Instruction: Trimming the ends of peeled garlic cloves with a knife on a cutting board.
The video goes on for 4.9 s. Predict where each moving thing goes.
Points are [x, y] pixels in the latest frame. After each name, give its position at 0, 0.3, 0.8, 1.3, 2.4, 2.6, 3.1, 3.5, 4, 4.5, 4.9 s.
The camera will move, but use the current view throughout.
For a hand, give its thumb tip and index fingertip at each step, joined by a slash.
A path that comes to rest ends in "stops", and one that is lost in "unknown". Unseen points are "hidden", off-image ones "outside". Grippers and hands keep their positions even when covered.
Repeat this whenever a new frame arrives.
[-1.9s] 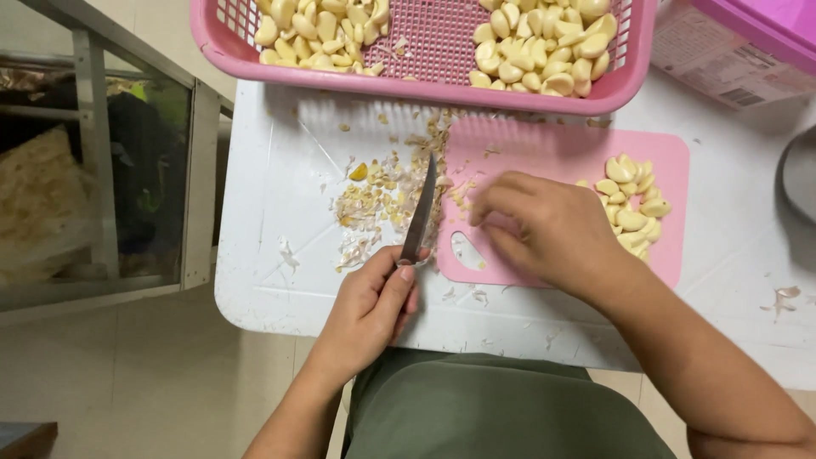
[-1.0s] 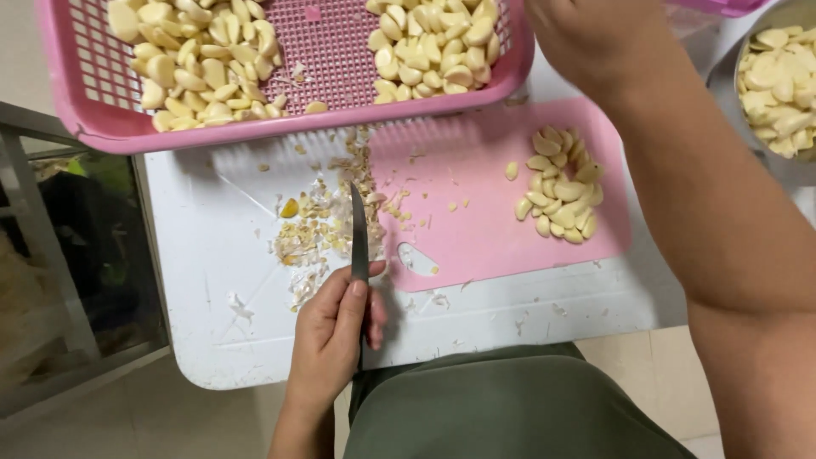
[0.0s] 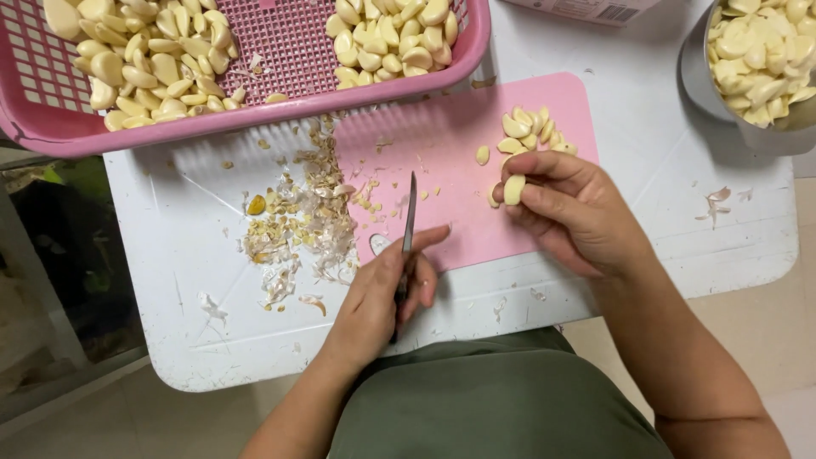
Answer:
paring knife with green handle: [407, 252] [431, 226] [378, 229] [398, 246] [420, 243] [422, 242] [404, 256] [377, 262] [385, 265] [430, 264] [453, 252]
peeled garlic clove: [514, 190] [500, 194] hidden hidden [475, 217] [476, 217] [478, 214] [476, 230] hidden hidden hidden
peeled garlic clove: hidden hidden hidden [454, 212] [448, 215] [448, 214] [452, 216] [465, 215] [481, 207] [475, 207] [468, 220]
left hand: [394, 251]/[445, 229] [421, 242]/[447, 204] [378, 255]/[368, 200] [396, 274]/[399, 240] [403, 303]/[418, 242] [399, 310]/[419, 243] [398, 280]/[418, 230] [376, 282]/[383, 225] [384, 286]/[391, 228] [415, 299]/[420, 243] [433, 283]/[440, 226]
right hand: [520, 193]/[510, 169] [512, 196]/[500, 175] [523, 185]/[508, 170] [451, 218]/[451, 203] [442, 220]/[450, 215] [442, 221]/[450, 215] [455, 219]/[446, 202] [475, 213]/[455, 196] [488, 203]/[471, 184] [483, 201]/[468, 186] [478, 205]/[455, 200]

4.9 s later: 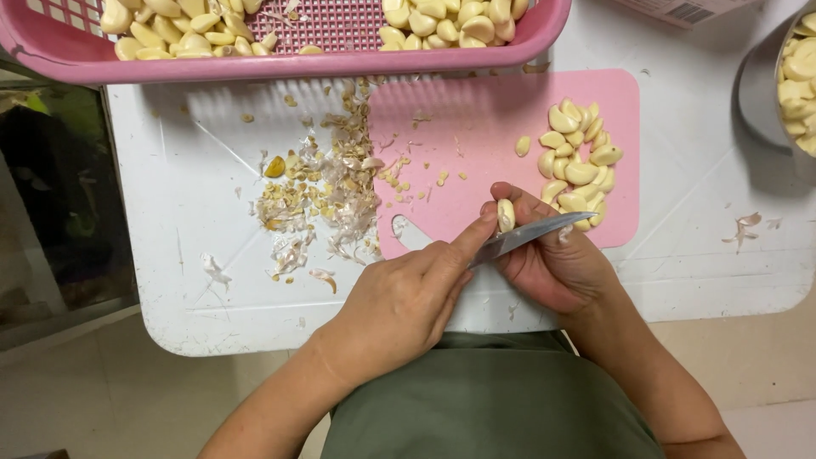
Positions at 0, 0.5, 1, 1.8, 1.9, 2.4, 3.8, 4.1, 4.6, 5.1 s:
paring knife with green handle: [495, 247] [504, 230] [428, 213] [408, 237] [409, 239] [425, 240] [466, 231] [450, 218] [478, 229] [484, 223]
small peeled garlic clove: [523, 145] [523, 145] [523, 145] [504, 162] [497, 173] [506, 181] [491, 195] stops
left hand: [466, 277]/[487, 218] [451, 271]/[492, 221] [421, 239]/[439, 187] [402, 260]/[406, 213] [403, 260]/[409, 214] [421, 258]/[430, 215] [456, 254]/[474, 203] [444, 240]/[463, 193] [461, 260]/[476, 204] [458, 254]/[477, 209]
right hand: [522, 200]/[495, 191] [517, 211]/[490, 194] [509, 220]/[480, 188] [507, 169]/[514, 162] [496, 180]/[503, 173] [513, 185]/[502, 165] [500, 206]/[493, 191] [502, 198]/[495, 191] [496, 208]/[498, 200] [495, 210]/[500, 203]

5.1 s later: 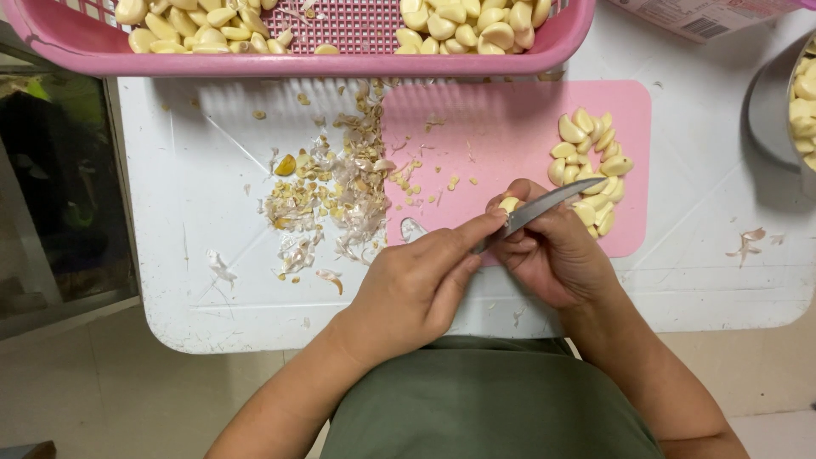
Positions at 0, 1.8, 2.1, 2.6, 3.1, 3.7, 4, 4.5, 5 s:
paring knife with green handle: [500, 232] [425, 231] [446, 237] [442, 248] [464, 228] [463, 220] [471, 214] [436, 239] [410, 255]
long peeled garlic clove: hidden hidden hidden hidden [499, 199] [505, 200] [508, 202] [518, 216] [607, 184]
left hand: [472, 261]/[494, 217] [418, 254]/[424, 232] [438, 256]/[444, 231] [438, 259]/[451, 228] [443, 266]/[463, 228] [440, 258]/[460, 233] [444, 257]/[464, 231] [428, 256]/[445, 224] [399, 272]/[413, 242]
right hand: [508, 217]/[513, 211] [573, 59]/[614, 63] [577, 137]/[573, 113] [505, 187]/[500, 176] [497, 200]/[500, 196] [493, 196]/[496, 194] [497, 199]/[494, 195] [522, 229]/[524, 209] [618, 190]/[608, 158]

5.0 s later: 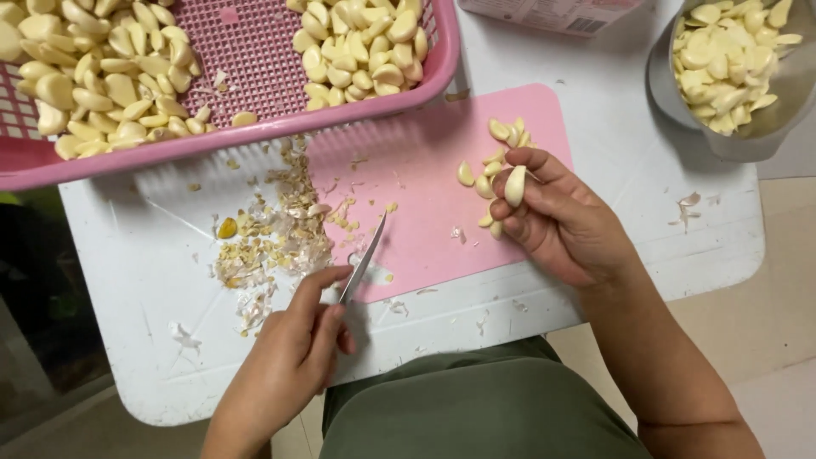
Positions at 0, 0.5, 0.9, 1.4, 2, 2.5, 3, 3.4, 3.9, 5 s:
paring knife with green handle: [349, 288] [413, 261] [422, 247] [413, 247] [417, 250] [404, 249] [396, 252] [428, 266] [429, 244] [360, 254]
long peeled garlic clove: [515, 186] [450, 219] [447, 221] [449, 216] [454, 214] [451, 222] [454, 219] [453, 218] [451, 212] hidden
left hand: [338, 307]/[353, 275] [406, 286]/[412, 226] [419, 275]/[417, 217] [406, 266]/[425, 214] [404, 276]/[424, 223] [391, 275]/[408, 220] [396, 275]/[394, 213] [423, 289]/[427, 224] [415, 280]/[428, 229] [356, 271]/[361, 233]
right hand: [526, 189]/[511, 161] [452, 229]/[454, 214] [447, 230]/[459, 225] [449, 229]/[459, 207] [456, 227]/[458, 204] [458, 227]/[450, 202] [464, 223]/[443, 193] [459, 222]/[447, 196] [459, 227]/[448, 198] [462, 192]/[468, 164]

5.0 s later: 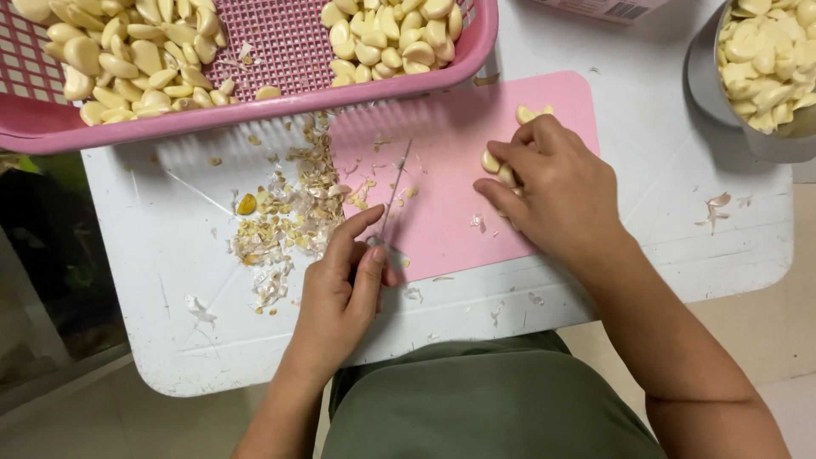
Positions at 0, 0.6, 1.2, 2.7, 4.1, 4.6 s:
paring knife with green handle: [381, 236] [401, 240] [432, 240] [432, 235] [427, 246] [421, 249]
peeled garlic clove: [491, 161] [465, 199] [455, 206] [453, 216] stops
left hand: [377, 253]/[383, 215] [398, 257]/[413, 212] [429, 265]/[436, 207] [419, 255]/[439, 205] [415, 260]/[441, 209] [409, 265]/[436, 214]
right hand: [486, 178]/[494, 150] [475, 194]/[456, 183] [456, 217]/[452, 200] [450, 223]/[460, 212] [457, 227]/[453, 200] [458, 227]/[452, 205]

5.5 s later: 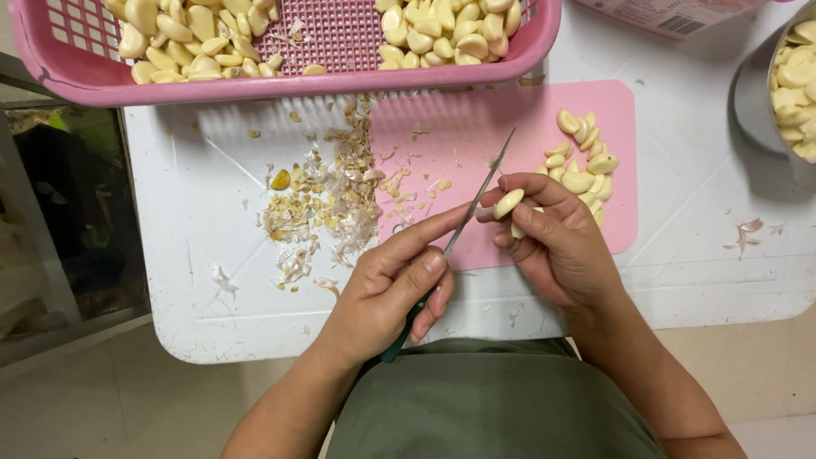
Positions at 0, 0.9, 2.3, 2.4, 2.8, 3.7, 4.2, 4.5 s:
paring knife with green handle: [451, 244] [389, 226] [425, 243] [425, 242] [423, 244] [420, 242] [378, 291] [393, 280]
plump peeled garlic clove: hidden hidden [459, 210] [461, 208] [458, 209] [464, 218] [515, 206] [513, 214]
left hand: [438, 258]/[466, 209] [389, 238]/[396, 207] [422, 259]/[439, 222] [421, 258]/[439, 219] [418, 260]/[438, 223] [410, 267]/[427, 229] [367, 297]/[393, 261] [385, 289]/[407, 244]
right hand: [516, 210]/[502, 184] [542, 180]/[555, 178] [467, 218]/[465, 209] [461, 219]/[466, 205] [463, 214]/[462, 206] [467, 223]/[477, 221] [518, 225]/[508, 194] [528, 217]/[508, 197]

